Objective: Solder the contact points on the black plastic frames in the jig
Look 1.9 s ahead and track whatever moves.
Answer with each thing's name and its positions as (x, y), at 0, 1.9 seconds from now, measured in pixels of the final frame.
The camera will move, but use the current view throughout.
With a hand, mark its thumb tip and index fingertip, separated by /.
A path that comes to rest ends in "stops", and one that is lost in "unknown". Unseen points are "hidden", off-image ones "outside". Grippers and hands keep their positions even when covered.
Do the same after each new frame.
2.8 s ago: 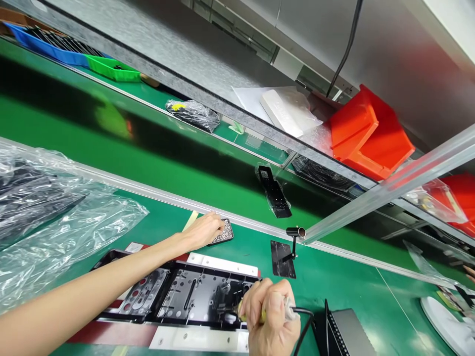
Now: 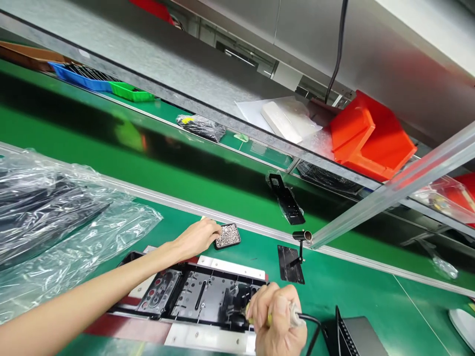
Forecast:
left hand: (221, 235)/(220, 239) (203, 276)/(205, 283)

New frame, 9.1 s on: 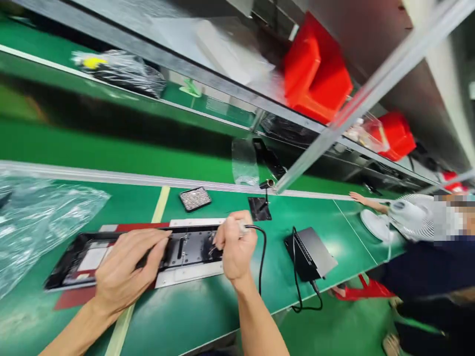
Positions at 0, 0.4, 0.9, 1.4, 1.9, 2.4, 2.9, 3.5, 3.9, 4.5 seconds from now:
yellow-handled corded soldering iron: (230, 235) (224, 231) (222, 232) (223, 232) (222, 233) (221, 232) (220, 232) (222, 233) (221, 234) (230, 235)
left hand: (162, 245)/(165, 239) (160, 243)/(167, 237) (164, 245)/(168, 239) (167, 246)/(172, 239) (167, 246)/(171, 240) (167, 247)/(174, 240) (167, 248)/(173, 240) (166, 247)/(172, 240) (184, 234)/(193, 233) (242, 213)/(255, 211)
right hand: (225, 216)/(219, 223) (233, 214)/(223, 222) (226, 212)/(221, 230) (232, 208)/(229, 231) (233, 207)/(228, 231) (232, 205)/(229, 231) (232, 207)/(227, 233) (235, 208)/(230, 234) (233, 208)/(229, 232) (253, 219)/(228, 238)

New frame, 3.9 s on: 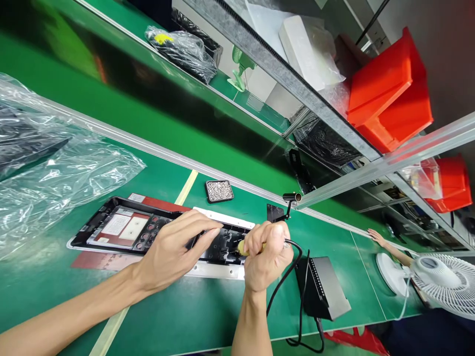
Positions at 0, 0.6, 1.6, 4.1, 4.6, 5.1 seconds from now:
left hand: (214, 232)/(223, 233) (288, 233)/(296, 231) (284, 243)/(290, 249) (282, 246)/(291, 251) (283, 248)/(292, 251) (271, 233)/(292, 209)
right hand: (278, 223)/(264, 247) (297, 242)/(260, 252) (298, 244)/(262, 247) unknown

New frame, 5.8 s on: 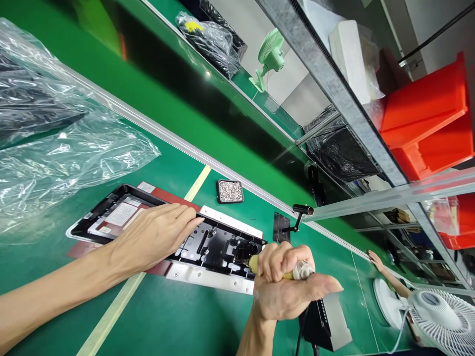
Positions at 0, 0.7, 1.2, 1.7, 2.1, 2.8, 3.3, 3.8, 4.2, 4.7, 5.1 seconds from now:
left hand: (197, 222)/(188, 226) (204, 227)/(185, 234) (205, 228)/(185, 235) (198, 243)/(195, 250) stops

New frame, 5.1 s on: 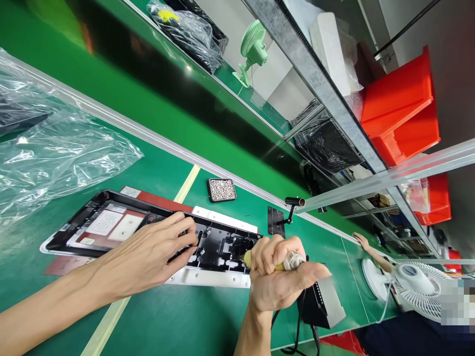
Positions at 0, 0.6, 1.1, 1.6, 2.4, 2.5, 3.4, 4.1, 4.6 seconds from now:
right hand: (338, 273)/(276, 265) (337, 276)/(275, 265) (336, 273)/(275, 265) (295, 241)/(278, 265) (290, 240)/(275, 270) stops

